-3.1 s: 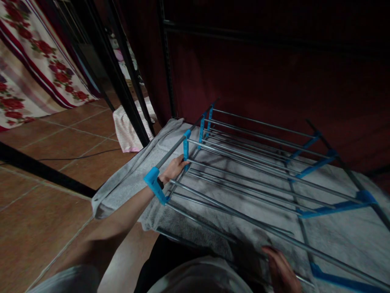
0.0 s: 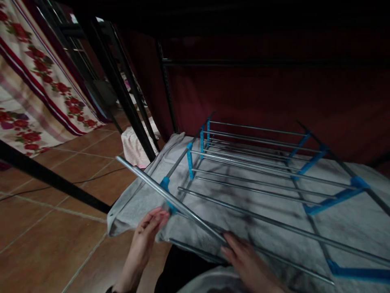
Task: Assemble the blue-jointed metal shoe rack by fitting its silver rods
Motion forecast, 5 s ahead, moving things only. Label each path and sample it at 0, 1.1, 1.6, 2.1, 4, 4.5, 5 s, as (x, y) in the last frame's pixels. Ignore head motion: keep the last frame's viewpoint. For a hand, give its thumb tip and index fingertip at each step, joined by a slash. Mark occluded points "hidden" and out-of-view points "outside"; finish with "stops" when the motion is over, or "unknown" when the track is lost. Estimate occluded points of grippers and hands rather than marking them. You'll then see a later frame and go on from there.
blue-jointed metal shoe rack: (253, 179) (253, 179) (253, 179) (253, 179) (241, 174) (240, 175) (251, 177)
silver metal rod: (180, 205) hidden hidden (156, 195) stops
silver metal rod: (204, 254) (248, 279) (259, 266) (249, 242) (234, 208) (237, 209) (243, 215)
right hand: (227, 250)/(218, 243) outside/(267, 288) (288, 287)/(278, 280) (281, 259)/(270, 254) (266, 225)/(257, 216) (269, 220)/(260, 216) (260, 210)/(250, 202)

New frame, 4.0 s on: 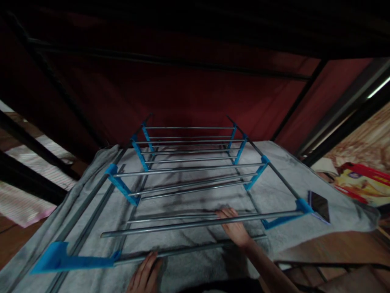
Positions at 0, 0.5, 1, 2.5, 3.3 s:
blue-jointed metal shoe rack: (192, 179) (191, 180) (200, 180) (196, 177) (196, 177)
left hand: (150, 278)/(162, 260) (152, 273)/(162, 260) (140, 275)/(152, 259) (125, 191)/(123, 184) (123, 193)/(125, 185)
right hand: (221, 219)/(214, 214) (223, 214)/(216, 213) (213, 210)/(204, 205) (179, 186)/(171, 183) (177, 186)/(171, 183)

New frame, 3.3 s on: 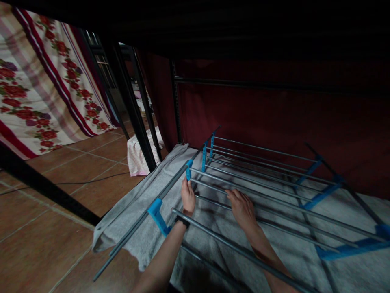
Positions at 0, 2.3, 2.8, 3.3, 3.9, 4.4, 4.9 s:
blue-jointed metal shoe rack: (250, 198) (243, 195) (241, 196) (248, 200) (252, 198) stops
left hand: (189, 182)/(190, 176) (188, 199)/(188, 197) unknown
right hand: (230, 198)/(225, 192) (324, 270)/(321, 266) (317, 261)/(321, 265) (266, 232)/(260, 220) (239, 215)/(233, 211) (243, 212)/(235, 204) (242, 213)/(235, 207)

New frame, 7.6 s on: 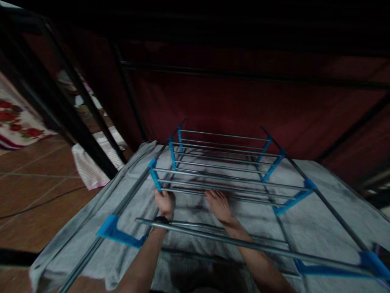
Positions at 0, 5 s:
left hand: (164, 188)/(164, 190) (164, 197)/(161, 200)

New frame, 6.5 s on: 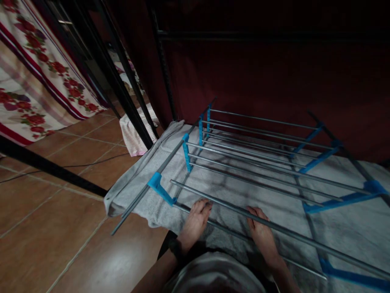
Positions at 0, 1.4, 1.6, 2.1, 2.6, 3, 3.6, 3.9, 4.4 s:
blue-jointed metal shoe rack: (247, 171) (240, 167) (242, 166) (239, 163) (238, 163) (241, 164) stops
right hand: (250, 220)/(246, 210) (236, 234)/(234, 222) (258, 248)/(256, 233) (330, 279)/(332, 268) (327, 270)/(320, 262) (327, 269)/(320, 261) (330, 272)/(321, 260) stops

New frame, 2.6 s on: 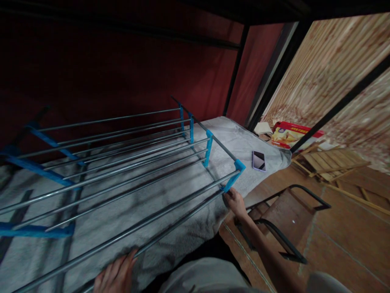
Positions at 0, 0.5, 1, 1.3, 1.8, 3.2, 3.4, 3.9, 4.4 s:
blue-jointed metal shoe rack: (143, 173) (145, 173) (145, 173) (144, 173) (145, 174) (141, 179) (156, 174) stops
right hand: (226, 195)/(223, 193) (226, 195)/(223, 193) (227, 195)/(223, 192) (226, 195)/(224, 194) (227, 197)/(223, 194) (223, 194)/(224, 193) (225, 195)/(228, 195) (226, 193)/(231, 195) (227, 193)/(231, 192)

